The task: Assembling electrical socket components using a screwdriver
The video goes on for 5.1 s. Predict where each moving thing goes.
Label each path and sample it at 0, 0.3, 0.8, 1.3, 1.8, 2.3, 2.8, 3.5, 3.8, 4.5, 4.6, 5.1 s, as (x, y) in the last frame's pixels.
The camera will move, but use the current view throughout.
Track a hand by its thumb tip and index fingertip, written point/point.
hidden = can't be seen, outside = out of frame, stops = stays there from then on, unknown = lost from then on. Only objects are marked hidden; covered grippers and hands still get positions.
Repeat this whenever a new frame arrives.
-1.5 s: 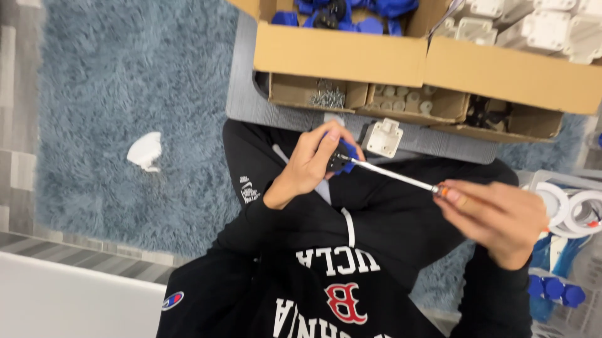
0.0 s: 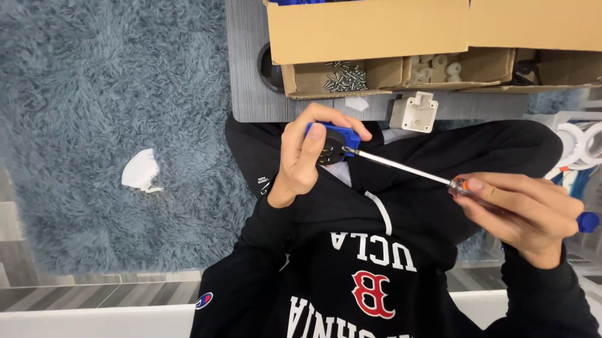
blue socket with flip lid and black back: (334, 144) (360, 151) (411, 131) (472, 106) (417, 111) (351, 123) (366, 125) (384, 93) (386, 94) (381, 98) (380, 101) (373, 102)
orange-handled screwdriver: (450, 183) (465, 181) (489, 162) (477, 147) (488, 138) (425, 148) (430, 154) (453, 134) (456, 138) (452, 139) (448, 137) (443, 137)
left hand: (321, 125)/(345, 129) (353, 135)/(373, 136) (406, 102)/(415, 117) (479, 89)/(475, 93) (418, 85)/(418, 100) (341, 99)/(362, 110) (361, 104)/(378, 112) (381, 63)/(392, 77) (383, 66)/(398, 78) (379, 63)/(391, 85) (375, 69)/(389, 87) (365, 70)/(386, 84)
right hand: (455, 192)/(472, 186) (468, 186)/(485, 185) (503, 164)/(511, 171) (499, 155)/(490, 139) (496, 144)/(517, 135) (440, 159)/(441, 145) (454, 157)/(446, 155) (471, 151)/(486, 136) (473, 153)/(493, 141) (466, 156)/(483, 142) (467, 158)/(480, 142) (458, 154)/(469, 140)

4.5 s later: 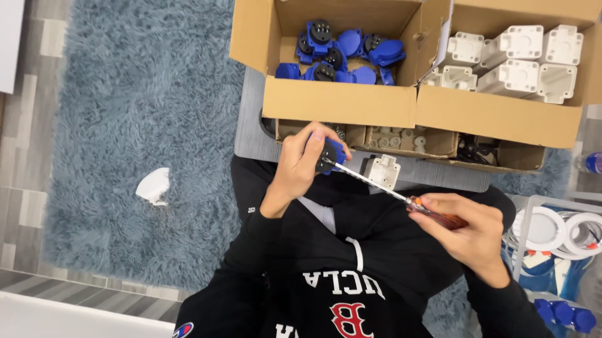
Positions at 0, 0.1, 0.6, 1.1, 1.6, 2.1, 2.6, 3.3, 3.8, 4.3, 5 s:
blue socket with flip lid and black back: (328, 155) (327, 157) (326, 157) (324, 166) (328, 162) (331, 153) (338, 162) (338, 167) (334, 165) (336, 169) (339, 177)
orange-handled screwdriver: (402, 198) (400, 197) (395, 195) (392, 202) (396, 201) (404, 198) (402, 202) (399, 209) (393, 205) (397, 207) (400, 214)
left hand: (324, 131)/(340, 147) (322, 134)/(338, 148) (319, 134)/(339, 146) (314, 145)/(338, 154) (312, 141)/(335, 150) (319, 132)/(337, 141) (323, 139)/(344, 150) (327, 142)/(346, 156) (325, 139)/(340, 155) (325, 145)/(342, 160) (328, 157)/(344, 165)
right hand: (412, 215)/(425, 205) (414, 217)/(424, 205) (407, 212)/(414, 201) (409, 219)/(415, 209) (409, 216)/(416, 207) (414, 213)/(431, 209) (418, 219)/(424, 207) (409, 222)/(420, 216) (403, 221)/(412, 210) (407, 225)/(416, 212) (408, 227)/(423, 218)

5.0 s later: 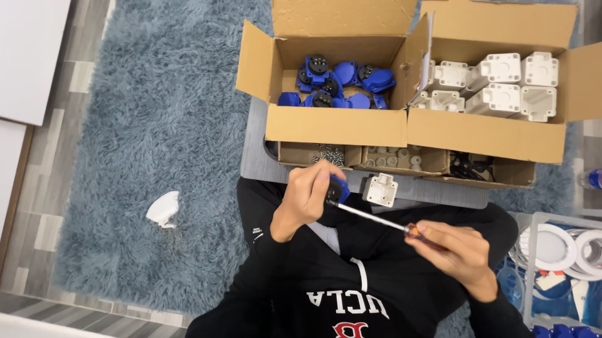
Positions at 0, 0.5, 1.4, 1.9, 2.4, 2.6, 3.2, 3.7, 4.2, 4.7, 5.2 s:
blue socket with flip lid and black back: (337, 190) (336, 191) (330, 190) (335, 191) (332, 192) (331, 186) (330, 185) (327, 186) (325, 190) (310, 184) (325, 204)
orange-handled screwdriver: (399, 227) (399, 227) (391, 228) (391, 229) (389, 230) (395, 225) (392, 225) (388, 227) (384, 230) (367, 224) (360, 224)
left hand: (325, 171)/(342, 179) (325, 173)/(340, 180) (337, 181)/(338, 181) (346, 185)/(343, 184) (339, 184)/(341, 182) (340, 174)/(339, 182) (339, 175)/(339, 182) (334, 175)/(332, 185) (329, 183)/(332, 179) (312, 187)/(313, 173) (335, 216)/(328, 191)
right hand: (408, 240)/(422, 230) (408, 238)/(421, 229) (402, 246)/(413, 234) (404, 245)/(409, 232) (402, 247)/(405, 235) (405, 238)/(417, 230) (402, 242)/(414, 233) (398, 242)/(412, 234) (393, 247)/(403, 235) (376, 237)/(377, 229) (357, 243)/(359, 226)

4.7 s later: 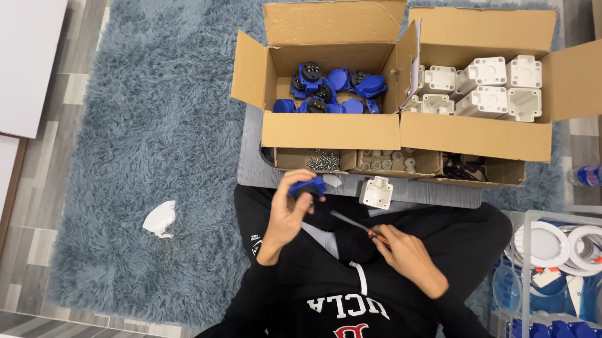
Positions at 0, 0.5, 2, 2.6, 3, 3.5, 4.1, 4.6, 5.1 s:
blue socket with flip lid and black back: (308, 191) (323, 211) (349, 232) (352, 231) (349, 233) (351, 231) (346, 222) (350, 216) (354, 217)
orange-handled screwdriver: (365, 229) (358, 229) (370, 245) stops
left hand: (310, 194)/(311, 180) (334, 222)/(326, 197) (342, 207)/(360, 217) (343, 212)/(359, 228) (338, 207)/(360, 217) (342, 212)/(361, 222) (340, 214)/(359, 205) (355, 232)/(352, 196) (360, 237)/(356, 199)
right hand: (375, 241)/(376, 233) (356, 248)/(357, 231) (343, 252)/(361, 215) (380, 230)/(371, 218) (342, 259)/(358, 219) (361, 251)/(366, 220) (340, 241)/(357, 208) (370, 229)/(363, 205) (369, 221)/(369, 206)

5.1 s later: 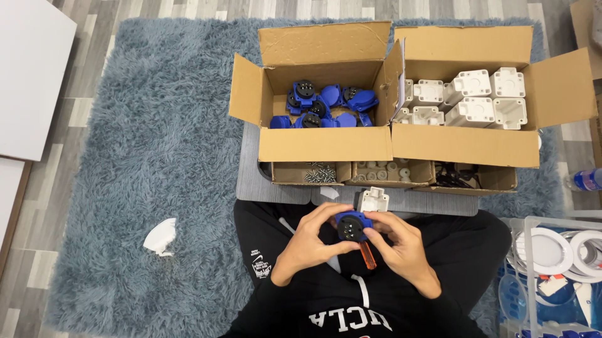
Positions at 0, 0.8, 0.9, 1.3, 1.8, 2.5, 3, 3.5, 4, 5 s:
blue socket with flip lid and black back: (352, 227) (354, 225) (355, 226) (354, 228) (352, 227) (352, 225) (350, 224) (356, 236) (362, 238) (352, 241)
left hand: (358, 247)/(352, 209) (355, 240)/(351, 210) (357, 242)/(352, 211) (353, 242)/(351, 207) (355, 244)/(352, 215) (352, 242)/(348, 209) (353, 244)/(348, 204) (351, 243)/(355, 219) (350, 237)/(363, 225) (351, 246)/(353, 220)
right hand: (367, 231)/(366, 216) (370, 233)/(366, 218) (370, 233)/(366, 213) (370, 239)/(370, 224) (369, 235)/(366, 216) (369, 237)/(366, 221) (366, 238)/(366, 219) (345, 259)/(364, 221) (390, 251)/(371, 227) (349, 266)/(361, 230)

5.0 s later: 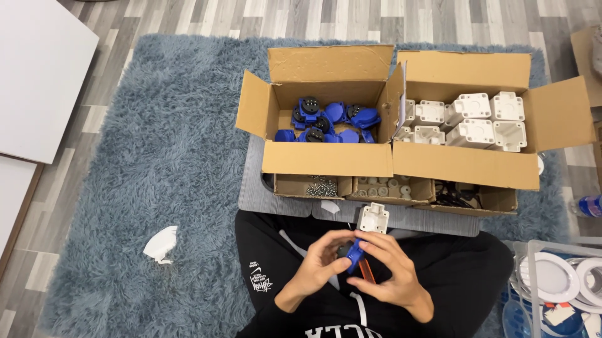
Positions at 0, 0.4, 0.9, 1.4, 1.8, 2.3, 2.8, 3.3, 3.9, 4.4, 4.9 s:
blue socket with flip lid and black back: (351, 254) (350, 252) (343, 253) (347, 258) (345, 258) (349, 261) (357, 267) (352, 264) (357, 255) (355, 189) (332, 116)
left hand: (350, 260)/(352, 234) (358, 267)/(351, 241) (343, 255)/(346, 233) (353, 275)/(346, 239) (349, 267)/(348, 244) (350, 268)/(343, 247) (345, 251)/(359, 252) (345, 250)/(358, 246) (372, 273)/(359, 236) (362, 201)/(359, 176) (356, 186)/(352, 161)
right hand: (347, 280)/(360, 243) (361, 259)/(361, 237) (358, 264)/(353, 253) (361, 263)/(360, 246) (358, 266)/(360, 243) (346, 282)/(357, 250) (370, 281)/(356, 248) (340, 281)/(352, 240) (371, 254)/(367, 237) (400, 246)/(396, 231) (362, 233)/(366, 221)

